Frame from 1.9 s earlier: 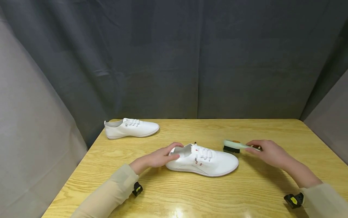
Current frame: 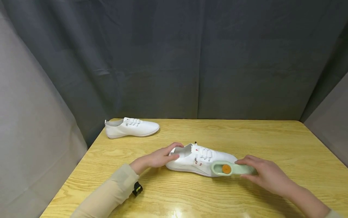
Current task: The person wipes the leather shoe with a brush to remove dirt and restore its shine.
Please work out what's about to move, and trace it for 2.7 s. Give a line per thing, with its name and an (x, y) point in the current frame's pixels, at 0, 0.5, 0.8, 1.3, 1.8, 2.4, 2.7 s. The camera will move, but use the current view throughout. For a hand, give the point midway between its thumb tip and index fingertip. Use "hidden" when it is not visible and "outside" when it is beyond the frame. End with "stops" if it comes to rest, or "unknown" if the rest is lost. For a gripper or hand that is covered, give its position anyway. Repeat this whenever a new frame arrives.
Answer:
pale green shoe brush: (233, 169) (246, 159) (234, 169) (247, 164) (243, 167) (250, 171) (264, 162)
right hand: (241, 169) (253, 160) (242, 170) (255, 165) (251, 168) (257, 170) (271, 162)

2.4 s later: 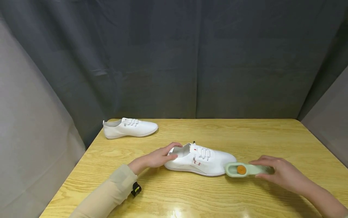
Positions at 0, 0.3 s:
pale green shoe brush: (248, 170) (262, 160)
right hand: (255, 169) (268, 161)

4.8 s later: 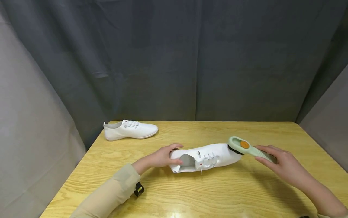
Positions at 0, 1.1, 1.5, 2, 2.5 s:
white leather shoe: (205, 157) (205, 166) (206, 170) (208, 166) (207, 157)
left hand: (188, 152) (182, 158) (185, 158) (188, 153) (188, 151)

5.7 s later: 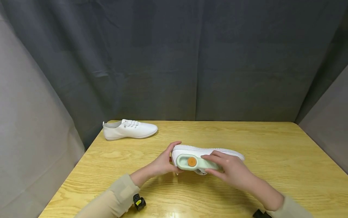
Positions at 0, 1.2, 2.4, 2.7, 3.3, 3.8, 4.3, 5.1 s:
white leather shoe: (207, 152) (205, 153) (206, 154) (204, 153) (204, 162) (204, 152) (205, 160) (196, 159)
pale green shoe brush: (198, 162) (203, 164) (207, 166) (210, 161) (216, 153) (214, 160) (224, 150) (218, 158)
right hand: (208, 163) (212, 164) (215, 166) (219, 162) (223, 155) (222, 160) (231, 152) (226, 159)

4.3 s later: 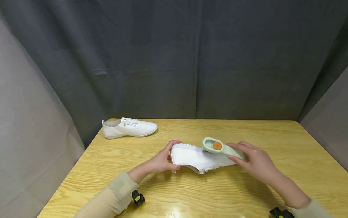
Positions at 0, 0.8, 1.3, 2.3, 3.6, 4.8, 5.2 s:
white leather shoe: (205, 159) (196, 158) (205, 159) stops
pale green shoe brush: (224, 148) (218, 157) (227, 151) (234, 151) (233, 155) (236, 159) (234, 160)
right hand: (231, 151) (226, 158) (233, 154) (241, 154) (241, 157) (243, 161) (241, 162)

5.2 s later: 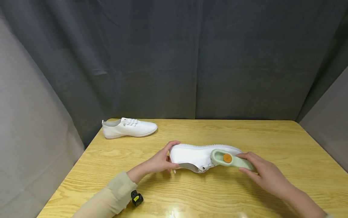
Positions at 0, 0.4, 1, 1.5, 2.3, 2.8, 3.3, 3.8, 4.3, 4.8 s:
pale green shoe brush: (233, 160) (254, 158) (243, 153) (239, 148) (239, 159) (267, 159) (250, 151) (243, 150) stops
right hand: (240, 162) (261, 160) (251, 155) (247, 150) (247, 161) (274, 162) (258, 155) (250, 153) stops

